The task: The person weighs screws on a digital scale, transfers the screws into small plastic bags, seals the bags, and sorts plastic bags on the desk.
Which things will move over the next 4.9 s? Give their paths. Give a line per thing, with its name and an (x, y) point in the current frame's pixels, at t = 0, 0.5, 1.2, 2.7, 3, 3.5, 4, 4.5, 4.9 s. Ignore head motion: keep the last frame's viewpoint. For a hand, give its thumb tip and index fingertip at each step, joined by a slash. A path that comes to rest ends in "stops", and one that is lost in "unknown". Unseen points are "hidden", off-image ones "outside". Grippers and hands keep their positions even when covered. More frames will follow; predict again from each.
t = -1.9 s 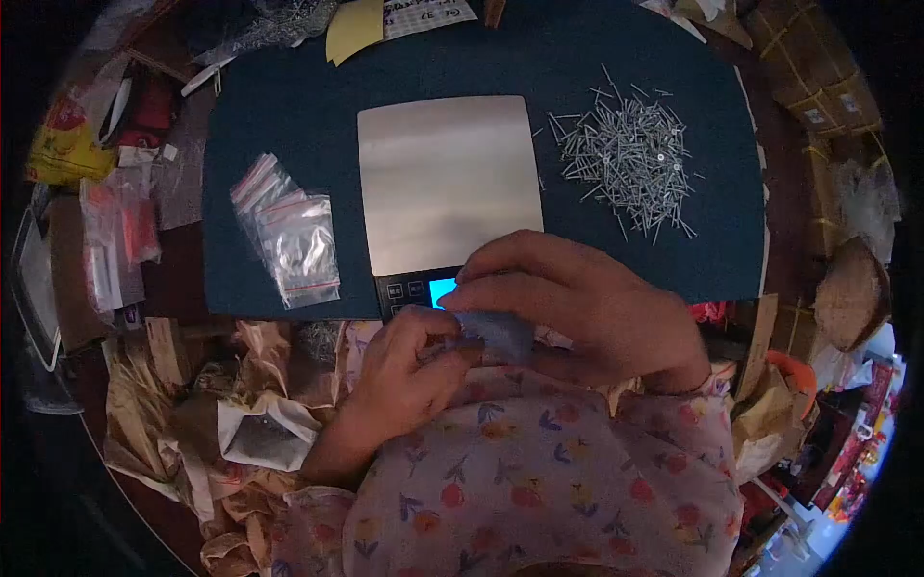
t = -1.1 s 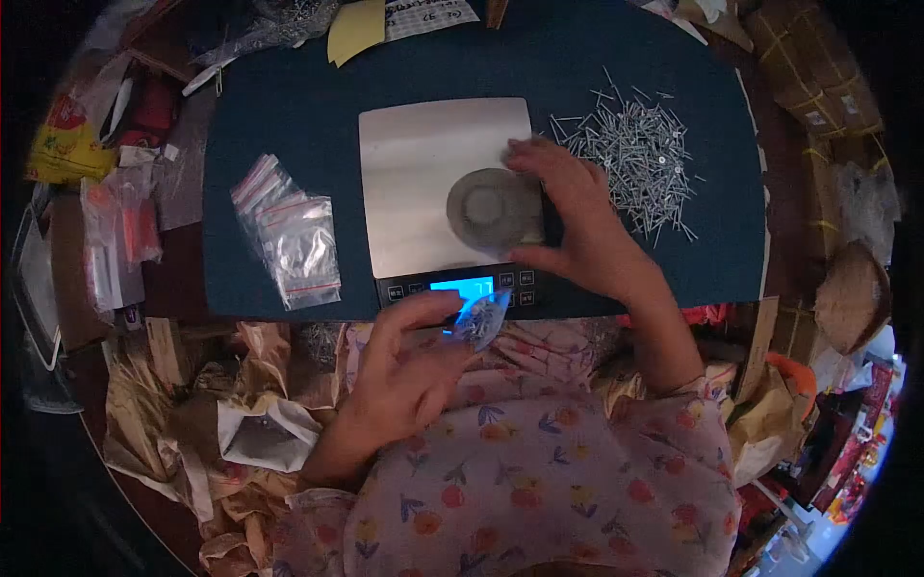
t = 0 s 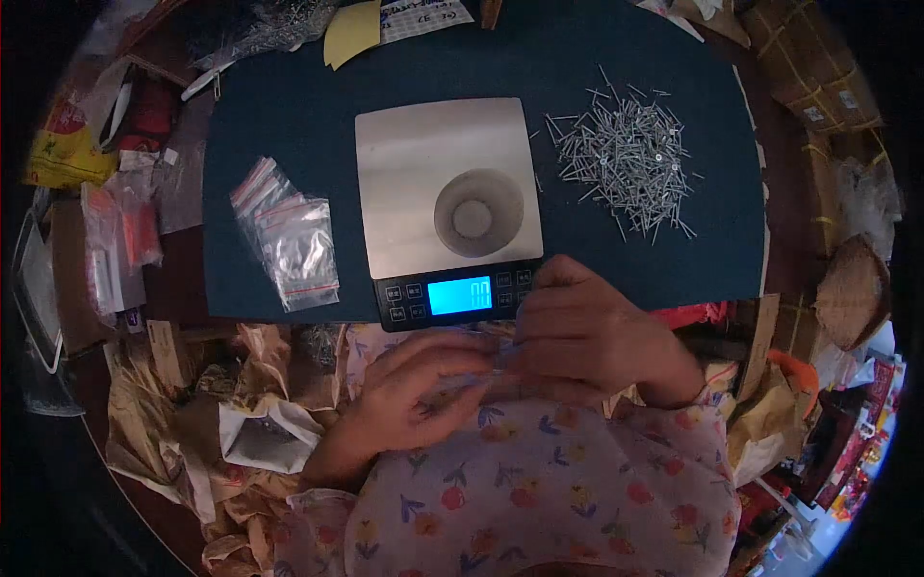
handful of screws: hidden hidden hidden hidden (669, 170) (629, 177) (634, 182) (656, 152) (513, 202)
left hand: (478, 387)/(484, 361) (478, 383)/(480, 372) (445, 409)/(428, 401) (347, 330)/(344, 316) (352, 329)/(351, 314) (364, 332)/(364, 316) stops
right hand: (518, 392)/(517, 364) (504, 390)/(514, 370) (522, 423)/(529, 404) (641, 186)/(649, 153) (669, 181)/(665, 158) (616, 197)/(625, 156) (633, 194)/(628, 166) (647, 165)/(645, 135) (534, 227)/(504, 189)

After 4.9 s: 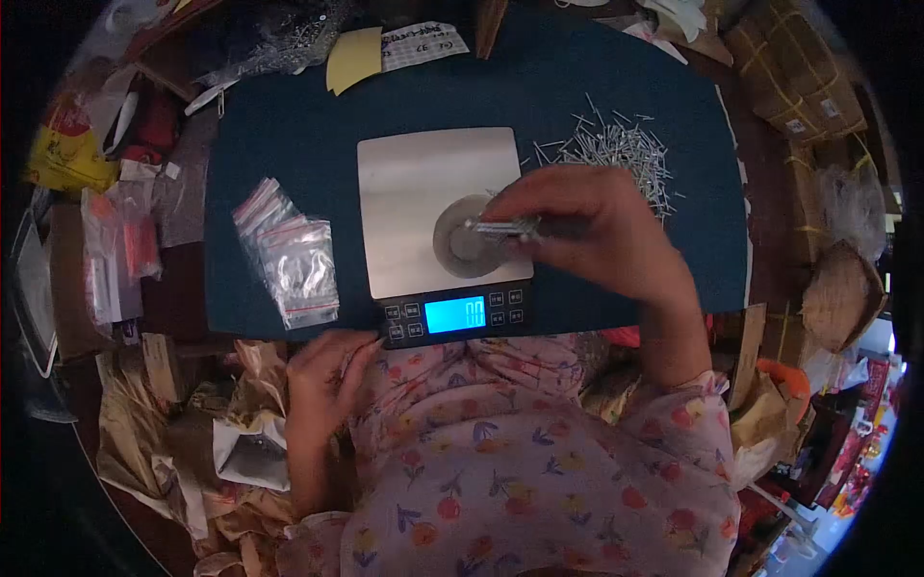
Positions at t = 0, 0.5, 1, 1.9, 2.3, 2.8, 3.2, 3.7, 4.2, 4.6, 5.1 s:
handful of screws: (505, 226) (466, 230) stops
left hand: (368, 350)/(367, 335) (365, 353)/(361, 339) (475, 385)/(493, 350) (501, 368)/(501, 356) (504, 368)/(507, 354) (496, 389)/(512, 373) (486, 376)/(496, 356) (341, 310)/(337, 286) (331, 321)/(328, 296) (317, 305)/(319, 293) (295, 311)/(300, 294)
right hand: (525, 249)/(499, 214) (560, 200)/(553, 172) (588, 206)/(576, 200) (608, 256)/(587, 247) (606, 297)/(586, 290) (579, 275)/(558, 253) (544, 257)/(536, 222) (582, 284)/(579, 262) (445, 253)/(483, 161) (551, 221)/(546, 184) (554, 214)/(561, 203)

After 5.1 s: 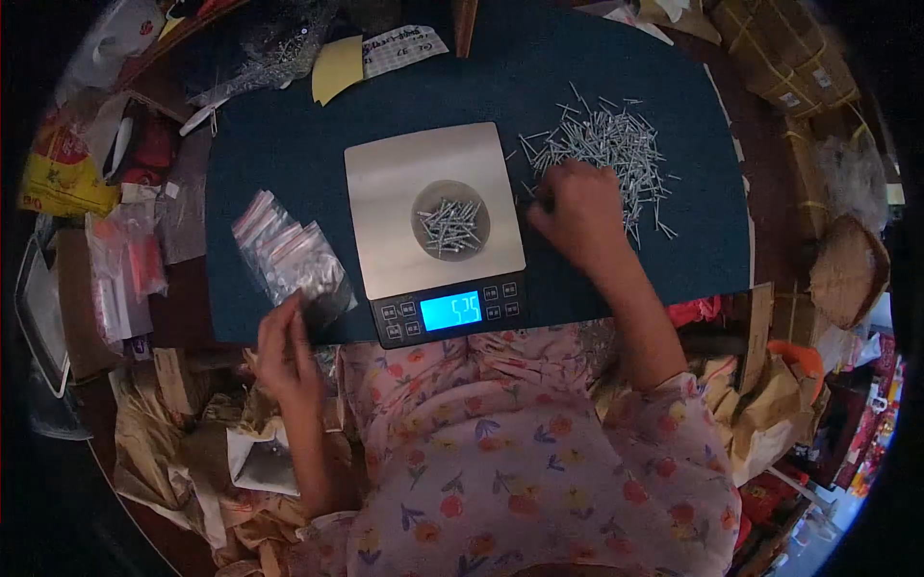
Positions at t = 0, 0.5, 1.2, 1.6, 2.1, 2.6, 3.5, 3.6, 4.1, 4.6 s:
small translucent plastic cup: (450, 219) (450, 219) (450, 219) (450, 219) (450, 219) (451, 218) (385, 309) (409, 252) (441, 225) (441, 225)
small clear zip bag: (310, 281) (421, 354) (460, 418) (463, 423) (464, 411) (395, 440) (348, 392) (340, 416) (349, 430) (384, 455)
left hand: (295, 317)/(299, 300) (418, 368)/(422, 352) (470, 406)/(466, 363) (462, 400)/(471, 397) (474, 408)/(463, 395) (432, 414)/(420, 402) (382, 356)/(374, 342) (357, 352)/(350, 343) (354, 381)/(357, 369) (415, 406)/(405, 389)
right hand: (543, 204)/(550, 193) (460, 353)/(442, 329) (515, 374)/(516, 363) (507, 385)/(512, 373) (502, 351)/(504, 339) (445, 275)/(456, 185) (412, 354)/(335, 319) (428, 315)/(382, 235) (424, 343)/(405, 310) (437, 408)/(432, 398)

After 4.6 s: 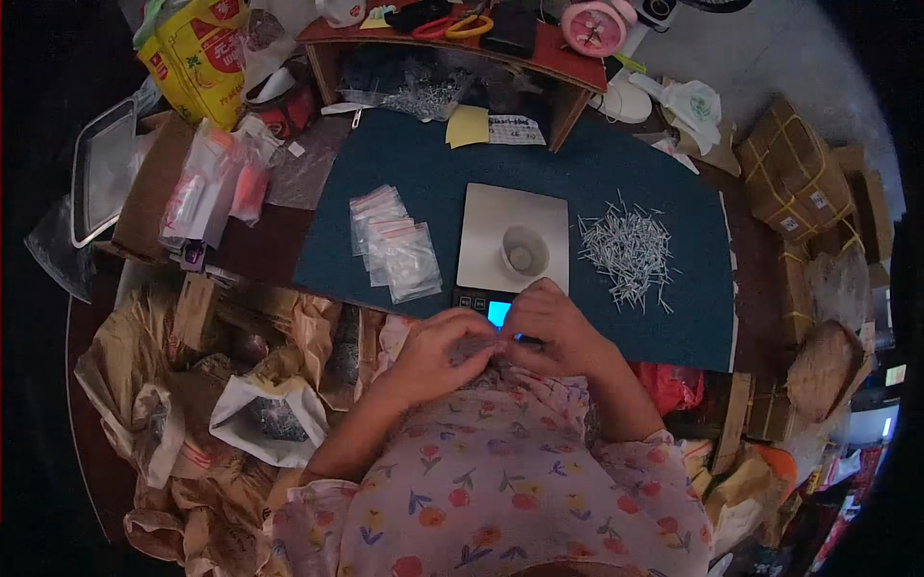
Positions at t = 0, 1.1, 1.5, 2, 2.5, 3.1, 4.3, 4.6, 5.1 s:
small clear zip bag: (488, 346) (486, 356) (332, 341) hidden hidden hidden hidden hidden hidden
left hand: (488, 351)/(486, 335) (454, 365)/(444, 363) (327, 329)/(314, 336) (332, 323)/(332, 309) (362, 332)/(360, 320) (354, 341)/(350, 328) (368, 335)/(361, 325) (367, 336)/(361, 325) (363, 344)/(354, 334)
right hand: (509, 350)/(511, 338) (516, 366)/(524, 352) (624, 301)/(652, 284) (629, 297)/(650, 282) (633, 299)/(651, 284) (638, 303)/(659, 288) stops

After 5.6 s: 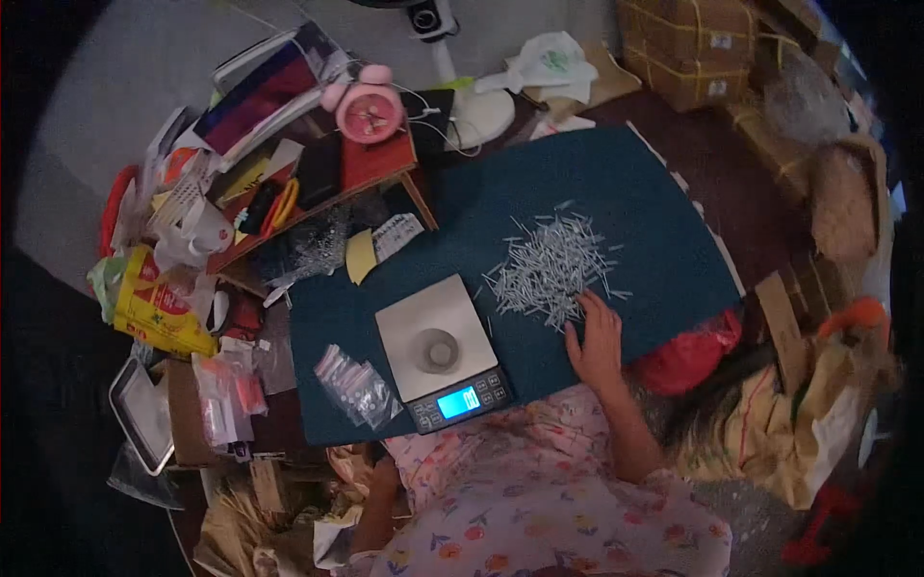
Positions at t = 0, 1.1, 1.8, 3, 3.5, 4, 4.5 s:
left hand: (400, 462)/(392, 460) (428, 466)/(419, 465) (431, 463)/(424, 463) (417, 441)/(421, 436) outside outside (404, 426)/(403, 424)
right hand: (571, 326)/(583, 297) (563, 337)/(570, 303) (560, 337)/(569, 302) (557, 345)/(566, 304) (560, 345)/(567, 306) (559, 345)/(565, 305) (581, 258)/(589, 222)

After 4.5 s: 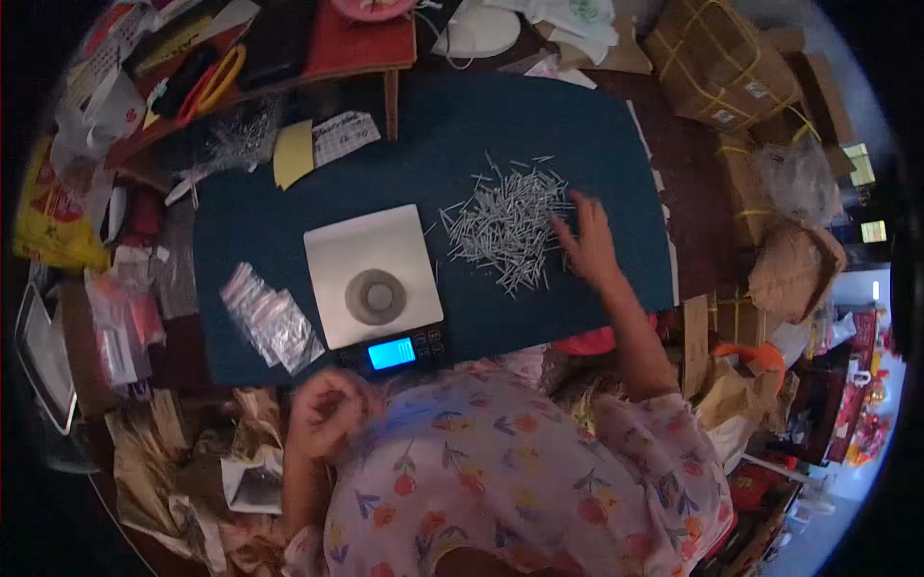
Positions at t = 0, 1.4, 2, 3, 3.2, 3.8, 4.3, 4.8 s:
small translucent plastic cup: (375, 297) (373, 302) (383, 283) (381, 275) (381, 275) (372, 238) (302, 268) (293, 285)
digital scale: (375, 291) (375, 291) (375, 291) (375, 291) (375, 291) (367, 257) (306, 286) (299, 297)
handful of screws: hidden (532, 210) (533, 189) (382, 273) (382, 273) (373, 238) (306, 268) (297, 284)
left hand: (357, 406)/(354, 402) (385, 330)/(350, 267) (394, 310)/(361, 244) (359, 329)/(293, 270) (332, 325)/(278, 282) (302, 265)/(293, 238) (232, 312)/(229, 278) (227, 324)/(226, 295)
right hand: (554, 226)/(573, 193) (522, 226)/(523, 197) (519, 203)/(516, 187) (459, 246)/(448, 209) (464, 230)/(464, 206) (415, 229)/(424, 242) (349, 263)/(353, 256) (380, 244)/(378, 211)

